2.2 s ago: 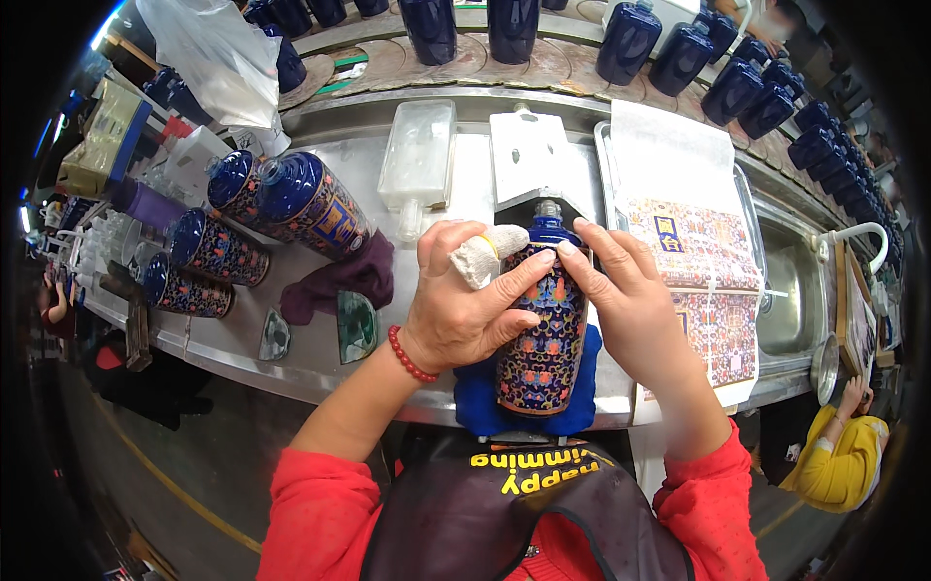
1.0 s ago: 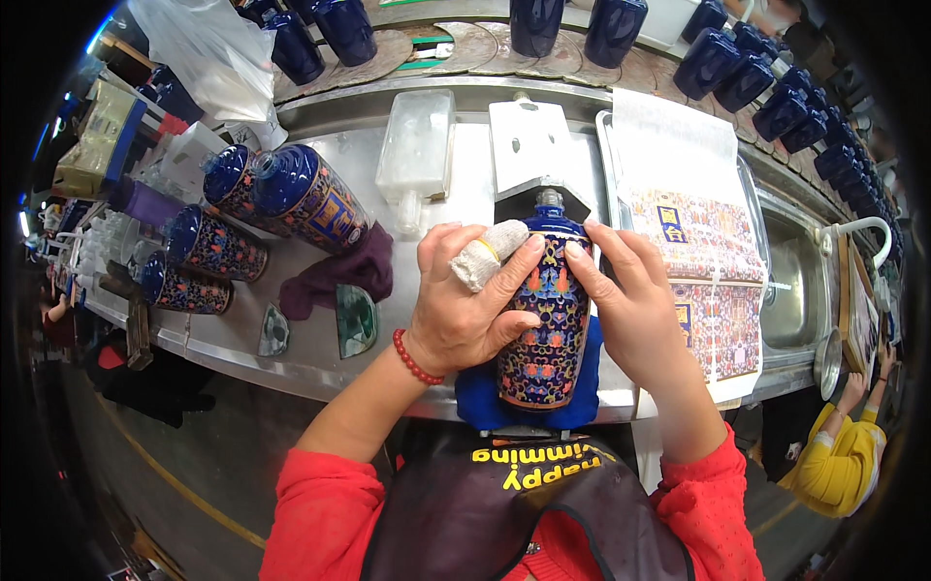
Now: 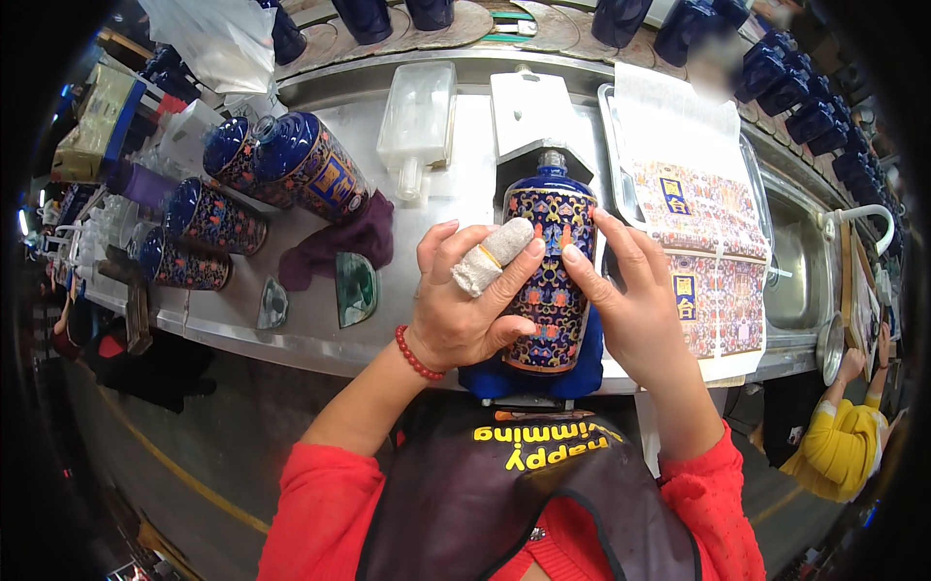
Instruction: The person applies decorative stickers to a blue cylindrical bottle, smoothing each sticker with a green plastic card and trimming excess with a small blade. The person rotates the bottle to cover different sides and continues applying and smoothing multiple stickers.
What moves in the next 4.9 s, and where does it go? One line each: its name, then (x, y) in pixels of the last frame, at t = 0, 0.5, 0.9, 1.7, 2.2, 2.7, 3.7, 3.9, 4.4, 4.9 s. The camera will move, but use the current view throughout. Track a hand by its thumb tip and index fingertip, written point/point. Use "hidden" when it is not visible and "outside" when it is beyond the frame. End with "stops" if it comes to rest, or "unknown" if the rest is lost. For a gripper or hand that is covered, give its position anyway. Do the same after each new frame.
dark plastic scraper card: hidden (620, 226) hidden hidden hidden hidden (619, 224) (568, 265) (600, 315) (604, 337)
left hand: (542, 335)/(533, 243) (562, 387)/(555, 307) (573, 356)/(555, 254) (571, 338)/(555, 241) (560, 303)/(533, 195) (560, 305)/(534, 200) (560, 310)/(539, 187) (537, 321)/(512, 193) (549, 406)/(542, 316) (535, 396)/(525, 337)
right hand: (600, 286)/(564, 249) (613, 242)/(615, 210) (619, 247)/(587, 206) (611, 252)/(580, 207) (604, 248)/(573, 202) (601, 257)/(571, 211) (615, 237)/(612, 197) (583, 295)/(579, 273) (605, 325)/(606, 311) (602, 347)/(605, 330)

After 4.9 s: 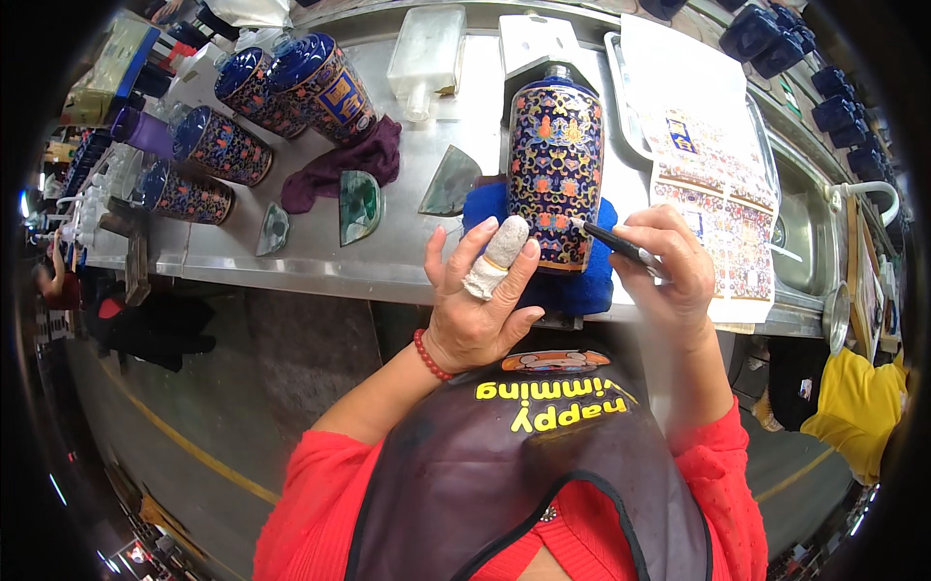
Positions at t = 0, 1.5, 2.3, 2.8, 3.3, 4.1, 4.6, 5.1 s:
dark plastic scraper card: (614, 244) (585, 205) (593, 286) (622, 149) (608, 132) (582, 103) (620, 158) (627, 148)
left hand: (542, 311)/(532, 247) (551, 300)/(541, 223) (555, 277)/(508, 180) (561, 294)/(535, 185) (570, 289)/(547, 181) (563, 290)/(558, 196) (559, 172)/(566, 113) (567, 229)/(562, 153)
right hand: (612, 259)/(615, 234) (611, 248)/(608, 229) (570, 234)/(555, 214) (626, 163)/(628, 137) (605, 190)/(573, 153) (574, 109)/(580, 95) (605, 176)/(611, 155) (614, 155)/(623, 136)

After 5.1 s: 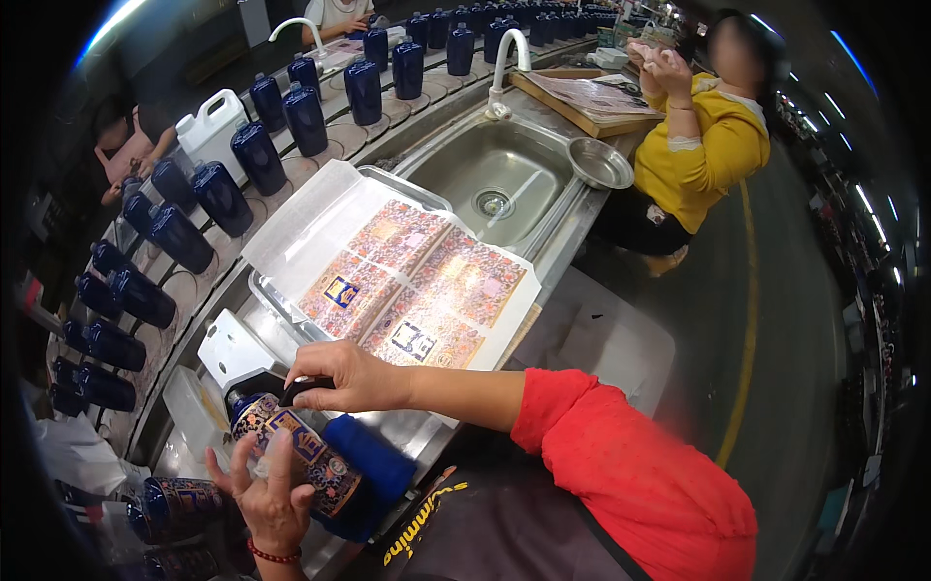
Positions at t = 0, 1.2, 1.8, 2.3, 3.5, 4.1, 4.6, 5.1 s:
dark plastic scraper card: (304, 389) (302, 452) (294, 434) (256, 387) (269, 353) (336, 373) hidden hidden
left hand: (318, 487)/(286, 438) (341, 495)/(291, 471) (349, 487)/(289, 465) (374, 472)/(294, 466) (371, 501)/(290, 464) (290, 449)/(257, 399) (283, 456)/(254, 412) (287, 455)/(258, 415)
right hand: (303, 405)/(296, 386) (318, 465)/(300, 455) (313, 443)/(303, 427) (265, 414)/(258, 397) (262, 358)/(265, 350) (333, 375)/(331, 367) (300, 390)/(260, 391) (310, 385)/(268, 384)

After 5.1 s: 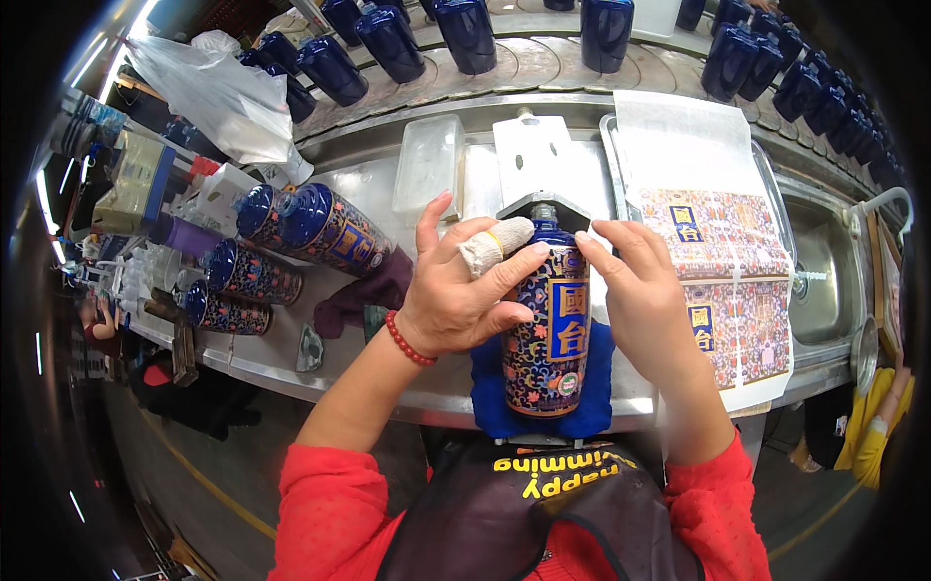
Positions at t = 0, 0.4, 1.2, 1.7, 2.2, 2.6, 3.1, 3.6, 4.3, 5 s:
dark plastic scraper card: hidden hidden hidden hidden hidden hidden (634, 298) (530, 370) (549, 313) (565, 254)
left hand: (537, 322)/(538, 249) (542, 316)/(542, 247) (549, 305)/(537, 243) (524, 309)/(516, 240) (514, 329)/(511, 252) (564, 315)/(577, 250) (569, 345)/(588, 287) (525, 418)/(499, 379) (551, 397)/(503, 328) (549, 399)/(503, 335)
right hand: (613, 278)/(585, 236) (622, 298)/(598, 256) (625, 313)/(604, 273) (623, 316)/(601, 277) (626, 317)/(604, 278) (625, 321)/(606, 285) (632, 311)/(640, 280) (556, 386)/(543, 381) (568, 439)/(557, 435) (568, 296)/(567, 282)

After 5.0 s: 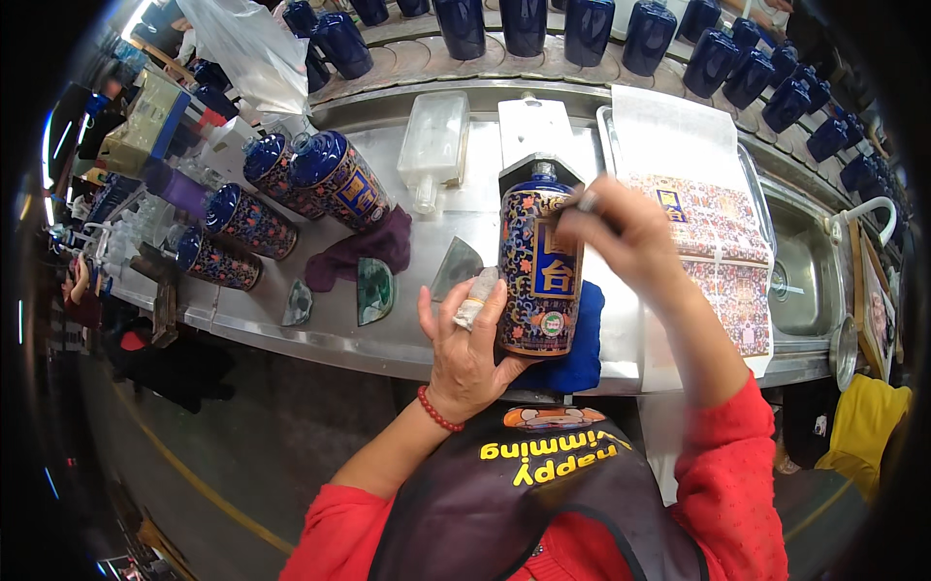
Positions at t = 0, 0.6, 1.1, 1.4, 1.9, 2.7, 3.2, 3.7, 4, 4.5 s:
dark plastic scraper card: (566, 205) (603, 207) (563, 352) (558, 370) (558, 243) (565, 286) (539, 243) (533, 349) (616, 234) (629, 242)
left hand: (541, 354)/(500, 284) (540, 355)/(500, 280) (545, 355)/(507, 279) (542, 358)/(501, 280) (539, 356)/(500, 277) (540, 359)/(496, 276) (532, 356)/(486, 277) (534, 359)/(487, 276) (529, 325)/(514, 234) (551, 291)/(538, 206)
right hand: (567, 244)/(566, 231) (591, 232)/(592, 212) (555, 333)/(559, 325) (573, 367)/(565, 353) (566, 303)/(563, 296) (561, 315)/(563, 300) (558, 270)/(563, 266) (557, 334)/(548, 322) (619, 240)/(619, 232) (624, 249)/(625, 235)

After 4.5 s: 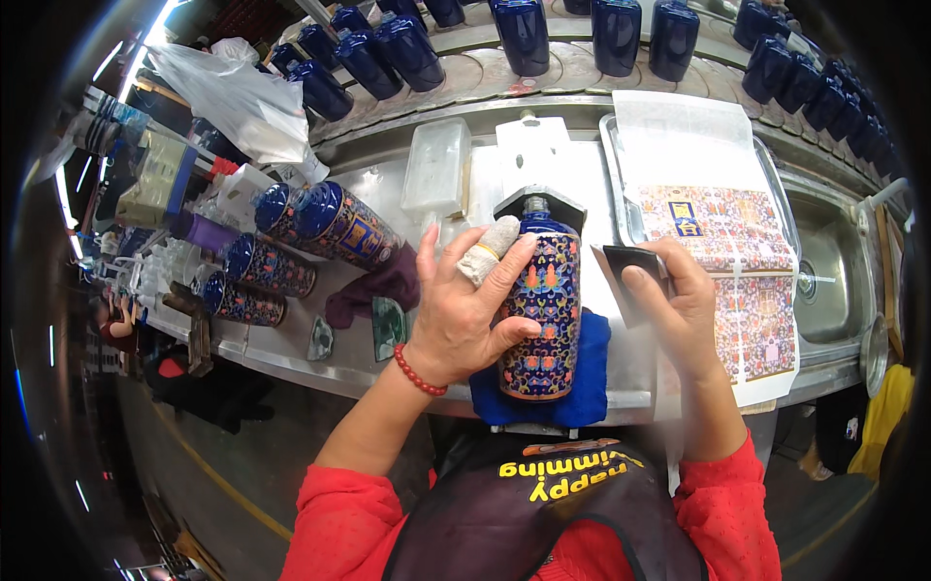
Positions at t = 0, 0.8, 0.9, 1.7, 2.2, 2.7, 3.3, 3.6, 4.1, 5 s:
left hand: (546, 333)/(531, 243) (550, 326)/(531, 238) (549, 324)/(526, 237) (551, 320)/(531, 237) (545, 310)/(533, 238) (538, 313)/(523, 238) (541, 318)/(518, 235) (544, 319)/(520, 233) (545, 309)/(524, 227) (550, 391)/(499, 278)
right hand: (627, 279)/(628, 263) (605, 270)/(559, 233) (606, 269)/(559, 231) (613, 275)/(566, 232) (628, 257)/(594, 210) (611, 269)/(567, 223) (607, 278)/(564, 230) (612, 275)/(571, 230) (622, 288)/(584, 242) (582, 402)/(562, 370)

